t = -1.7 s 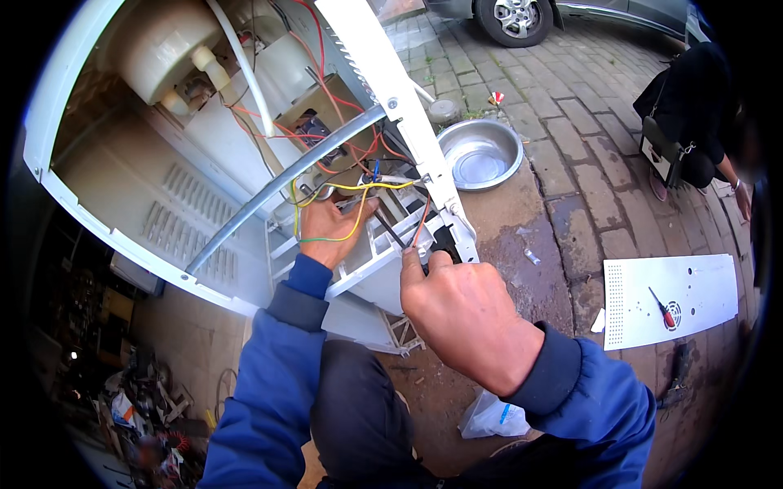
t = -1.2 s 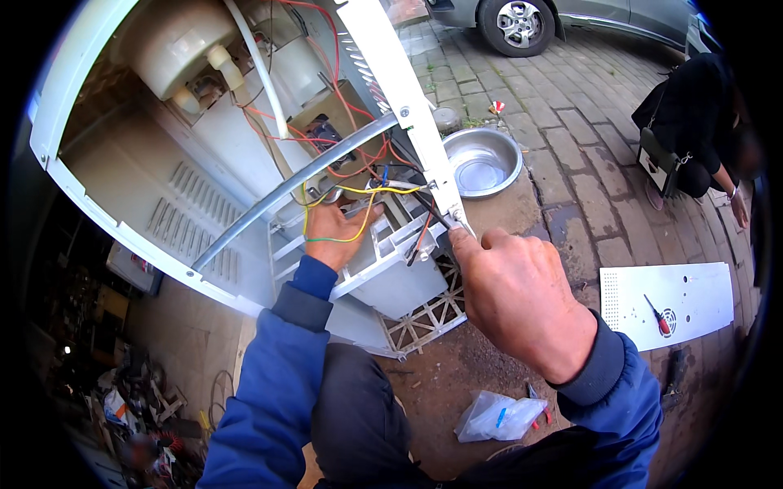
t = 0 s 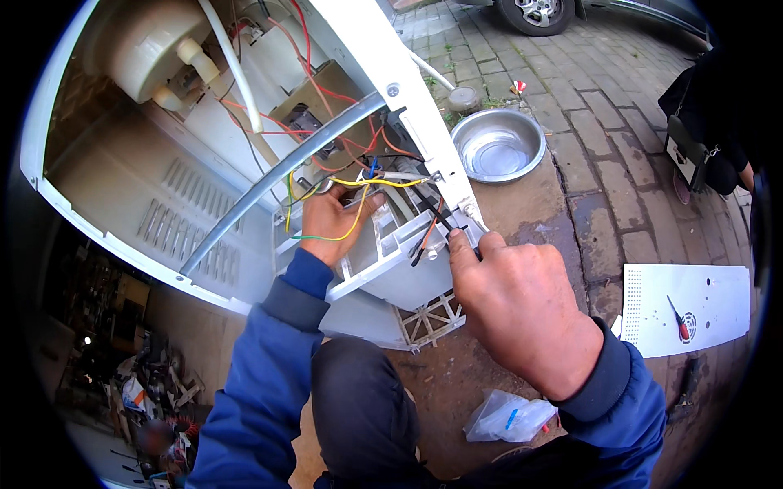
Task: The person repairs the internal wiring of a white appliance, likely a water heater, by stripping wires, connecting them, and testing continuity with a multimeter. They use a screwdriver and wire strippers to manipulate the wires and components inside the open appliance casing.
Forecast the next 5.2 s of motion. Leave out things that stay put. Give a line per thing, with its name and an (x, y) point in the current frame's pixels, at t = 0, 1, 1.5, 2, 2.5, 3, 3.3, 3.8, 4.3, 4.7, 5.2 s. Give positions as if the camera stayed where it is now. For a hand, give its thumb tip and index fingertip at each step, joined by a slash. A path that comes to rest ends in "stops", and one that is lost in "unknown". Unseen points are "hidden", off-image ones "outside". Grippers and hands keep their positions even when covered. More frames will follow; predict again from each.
black-shafted screwdriver: (445, 224) (440, 227) (433, 220) (437, 226) (445, 223) (442, 226) (431, 225) (442, 236) (429, 236) (411, 251) (417, 255)
left hand: (379, 202)/(369, 182) (381, 196)/(371, 179) (380, 193)/(372, 176) (382, 193)/(375, 175) (382, 198)/(376, 177) (370, 182)/(351, 149) (376, 179)/(355, 142) (375, 186)/(353, 148) (375, 187)/(358, 151) stops
right hand: (476, 275)/(471, 244) (476, 281)/(470, 247) (456, 271)/(442, 231) (478, 283)/(468, 240) (481, 271)/(482, 256) (467, 271)/(465, 248) (455, 270)/(459, 254) (475, 283)/(481, 268) (457, 284)/(478, 286) (436, 293)/(458, 302) (445, 296)/(461, 299)

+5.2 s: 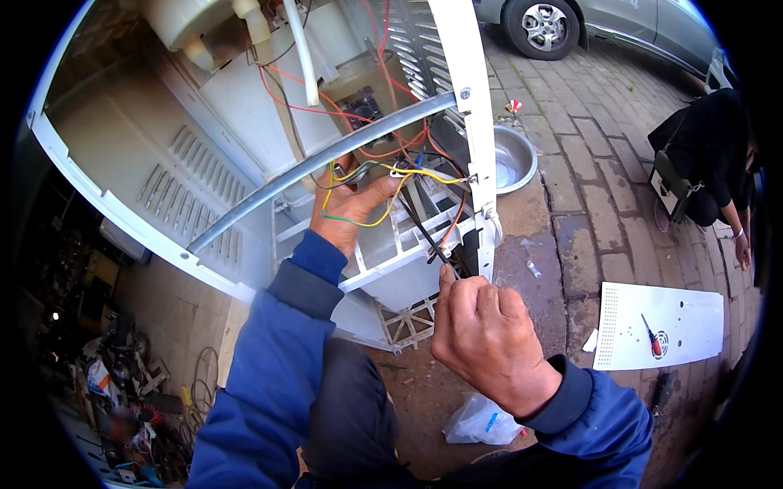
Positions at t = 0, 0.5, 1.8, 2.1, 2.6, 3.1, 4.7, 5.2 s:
black-shafted screwdriver: (436, 248) (438, 238) (433, 345) (467, 361) (492, 396) (495, 393) stops
left hand: (394, 181)/(377, 143) (400, 178)/(383, 140) (382, 184)/(375, 156) (382, 295)/(376, 257) (298, 184)/(311, 177) (329, 67)/(334, 75) (322, 48)/(322, 43) (319, 42)/(321, 45)
right hand: (460, 289)/(474, 292) (459, 279)/(472, 286) (481, 388)/(464, 353) (491, 398)/(500, 382) (511, 407)/(517, 401) stops

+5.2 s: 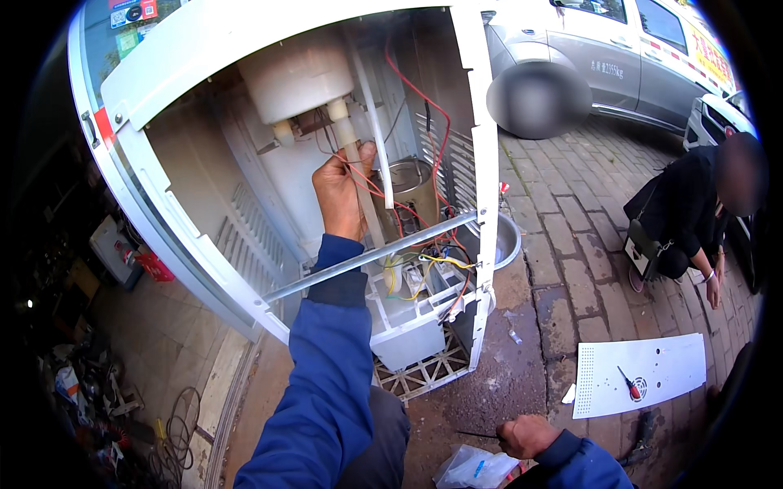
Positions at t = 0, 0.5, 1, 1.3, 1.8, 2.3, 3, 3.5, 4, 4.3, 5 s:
black-shafted screwdriver: (489, 435) (489, 436) (487, 437) (476, 436) (475, 435) (510, 417) (561, 441) stops
translucent hose with elbow end: (366, 196) (366, 196) (366, 196) (366, 196) (366, 196) (366, 196) (361, 215) (346, 224) (355, 237) (355, 243) (362, 232)
left hand: (370, 146)/(369, 147) (370, 150)/(372, 159) (362, 132)/(378, 138) (368, 137)/(382, 145) (371, 148)/(385, 152) (354, 229)/(356, 219) (393, 276)/(381, 261) (358, 281)/(356, 266) (384, 308)/(380, 287) (382, 322)/(386, 301) (365, 277)/(366, 269)
right hand: (503, 443)/(508, 439) (502, 442)/(508, 439) (499, 446)/(503, 440) (494, 447)/(496, 440) (492, 449)/(490, 440) (519, 428)/(517, 419) (538, 480)/(537, 473) (550, 374)/(551, 361) (424, 356)/(426, 348) (400, 341)/(404, 312) (407, 300)/(408, 287)

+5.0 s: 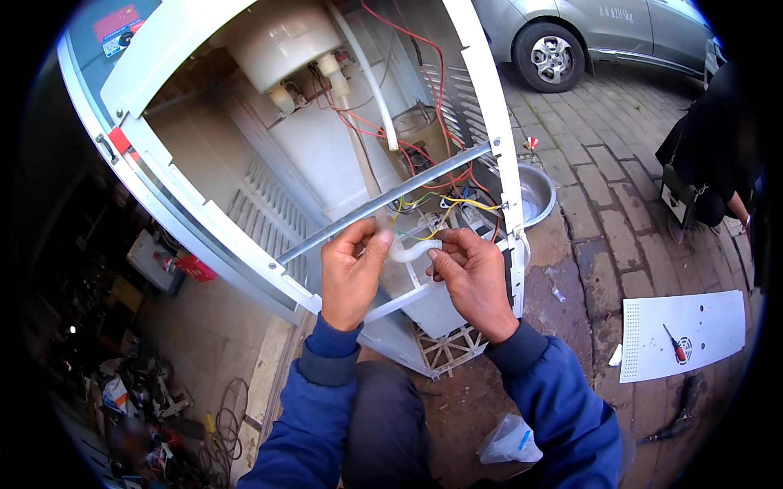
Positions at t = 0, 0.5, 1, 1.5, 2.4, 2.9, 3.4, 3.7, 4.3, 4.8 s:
translucent hose with elbow end: (368, 177) (373, 166) (375, 164) (369, 154) stops
left hand: (387, 232)/(388, 226) (389, 210)/(390, 200) (389, 213)/(391, 204) (387, 217)/(390, 204) (398, 220)/(383, 204) (407, 223)/(386, 204) (385, 221)/(379, 208) (425, 253)/(417, 239) (417, 263)/(416, 242) (416, 264)/(415, 234)
right hand: (435, 255)/(435, 241) (433, 257)/(436, 234) (434, 260)/(438, 238) (435, 261)/(437, 238) (470, 239)/(472, 222) (475, 250)/(481, 213) (493, 238)/(494, 220) (495, 223)/(498, 211) (518, 256)/(518, 251) (537, 269)/(543, 265)

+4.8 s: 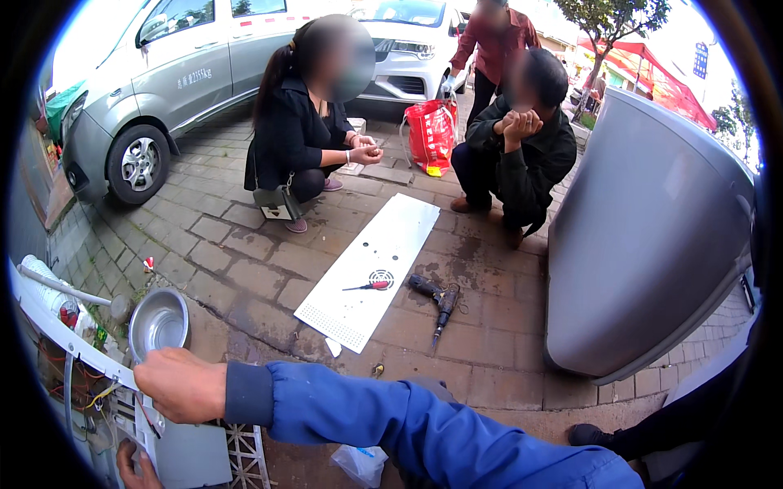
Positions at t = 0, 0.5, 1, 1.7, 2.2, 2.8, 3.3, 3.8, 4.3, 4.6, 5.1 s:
left hand: (142, 456)/(121, 435) (137, 458)/(125, 457) (142, 459)/(127, 450) (134, 453)/(114, 434) (127, 437)/(113, 422) (112, 429)/(108, 421) (115, 427)/(109, 416) (115, 423)/(113, 416) (120, 425)/(114, 415) (118, 430)/(112, 420) (125, 431)/(123, 424)
right hand: (165, 398)/(166, 392) (166, 411)/(165, 407) (172, 411)/(166, 408) (168, 420)/(166, 417) (162, 409)/(160, 405) (137, 413)/(136, 407) (141, 404)/(146, 401) (143, 402)/(145, 396) (149, 401)/(153, 398) (155, 402)/(155, 397) (150, 420)/(164, 424)

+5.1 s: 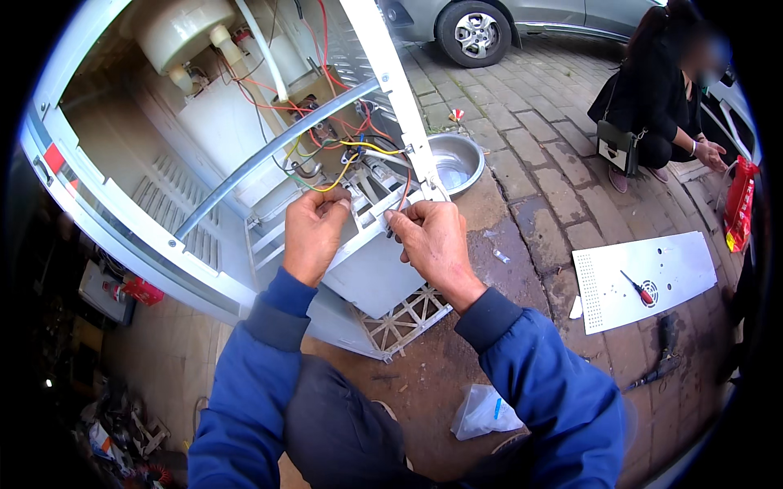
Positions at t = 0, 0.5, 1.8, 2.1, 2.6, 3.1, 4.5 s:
white power cord with red and black wire ends: (401, 199) (390, 191) (385, 156) (382, 150) (391, 131) stops
left hand: (345, 204)/(350, 198) (378, 228)/(374, 207) (320, 171)/(324, 166) (317, 136)/(324, 129) (319, 126)/(332, 121) stops
right hand: (393, 217)/(401, 232) (382, 204)/(382, 225) (382, 181)/(383, 185) (377, 179)/(377, 175) (388, 163)/(393, 162) stops

